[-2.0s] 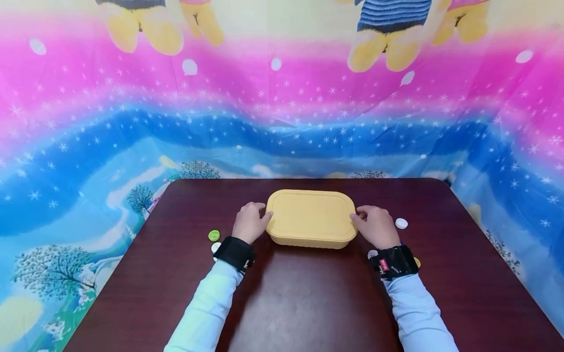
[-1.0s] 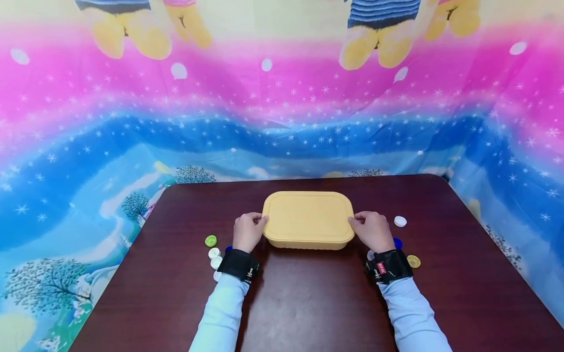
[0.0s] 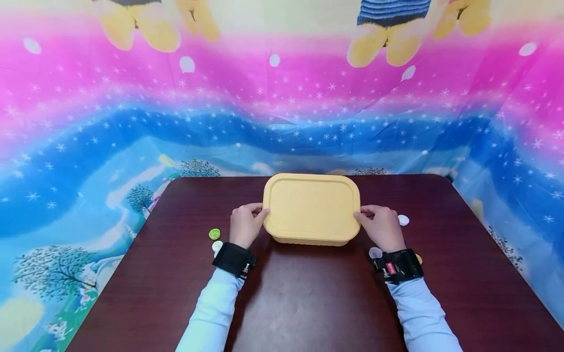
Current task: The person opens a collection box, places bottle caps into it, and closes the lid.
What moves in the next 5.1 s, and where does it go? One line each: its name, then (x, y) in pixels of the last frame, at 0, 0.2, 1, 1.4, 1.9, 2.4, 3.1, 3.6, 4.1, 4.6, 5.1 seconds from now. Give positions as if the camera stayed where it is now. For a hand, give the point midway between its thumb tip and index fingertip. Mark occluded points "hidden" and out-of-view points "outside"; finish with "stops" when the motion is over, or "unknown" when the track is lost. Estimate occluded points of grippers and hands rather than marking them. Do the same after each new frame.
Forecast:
yellow plastic lid: (312, 205) (314, 206) (317, 256) (315, 274) (314, 292) (314, 296) stops
left hand: (268, 206) (267, 210) (261, 257) (258, 268) (256, 280) (258, 284) (270, 261) (265, 215) (270, 217) stops
right hand: (359, 210) (363, 211) (373, 259) (370, 278) (369, 290) (369, 293) (364, 258) (371, 223) (370, 220) (406, 209) (406, 214)

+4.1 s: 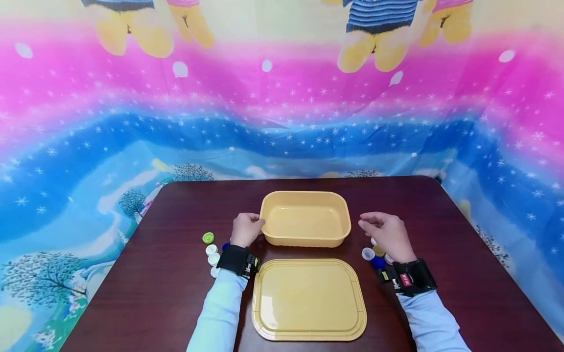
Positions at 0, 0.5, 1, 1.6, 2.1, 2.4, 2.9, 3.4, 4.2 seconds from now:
white bottle cap: (393, 220) (393, 220) (393, 220) (392, 221) (389, 219) (375, 199) (321, 189) (282, 204) hidden
right hand: (362, 220) (397, 209) (397, 214) (391, 221) (389, 217) (374, 197) (318, 190) (280, 207) (275, 218)

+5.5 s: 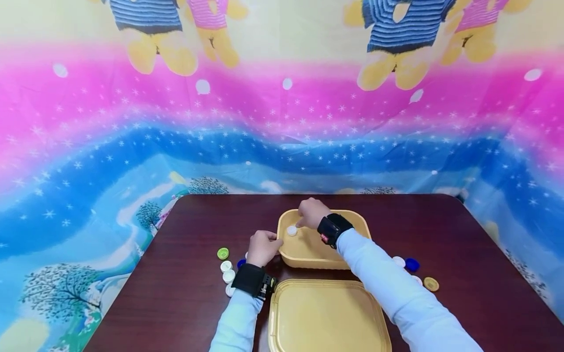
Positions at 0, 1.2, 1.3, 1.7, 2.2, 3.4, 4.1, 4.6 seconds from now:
gold bottle cap: (431, 284) (431, 284) (431, 284) (431, 284) (431, 278) (413, 234) (343, 206) (312, 216)
right hand: (302, 222) (424, 244) (428, 252) (426, 274) (426, 280) (407, 238) (339, 210) (309, 221)

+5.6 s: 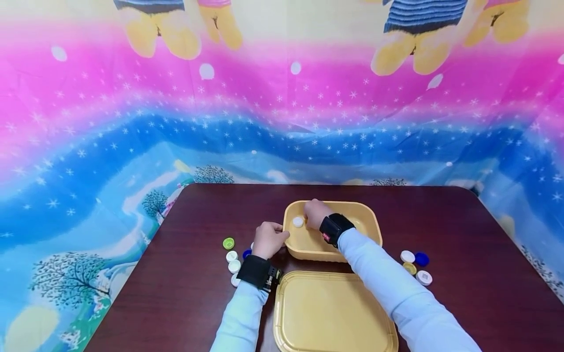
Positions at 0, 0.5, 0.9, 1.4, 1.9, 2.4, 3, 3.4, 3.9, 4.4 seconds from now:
right hand: (311, 224) (310, 224) (308, 226) (311, 222) (326, 200) (380, 195) (425, 232) (427, 262) (422, 273) (421, 274)

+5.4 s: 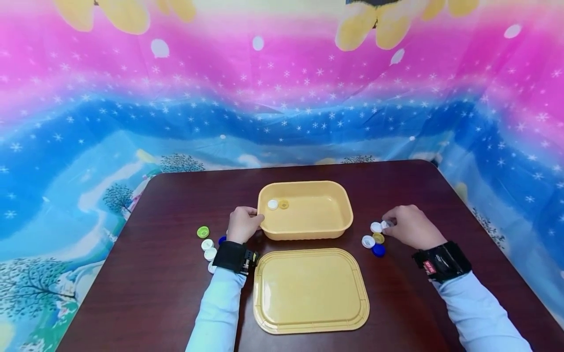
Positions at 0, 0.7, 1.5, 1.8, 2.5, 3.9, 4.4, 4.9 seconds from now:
white bottle cap with printed mark: (386, 225) (332, 193) (301, 195) (297, 198) (292, 203) stops
right hand: (383, 227) (330, 196) (300, 198) (301, 200) (296, 203) (298, 203) (308, 188) (338, 184)

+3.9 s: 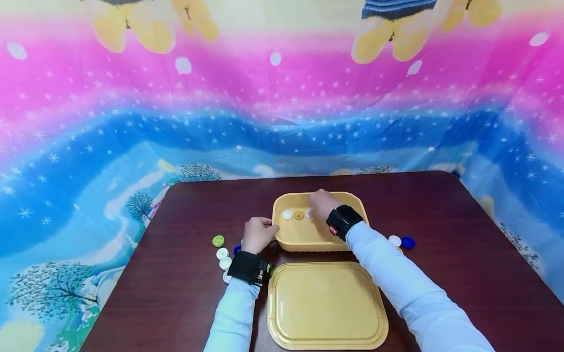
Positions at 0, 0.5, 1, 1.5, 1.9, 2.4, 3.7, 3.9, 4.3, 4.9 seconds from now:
blue bottle cap: (408, 242) (408, 242) (408, 242) (408, 242) (408, 242) (407, 240) (411, 232) (408, 224) (395, 208) (356, 194)
right hand: (313, 213) (323, 198) (354, 194) (390, 211) (405, 229) (405, 242) (407, 235) (404, 226) (391, 210) (352, 196)

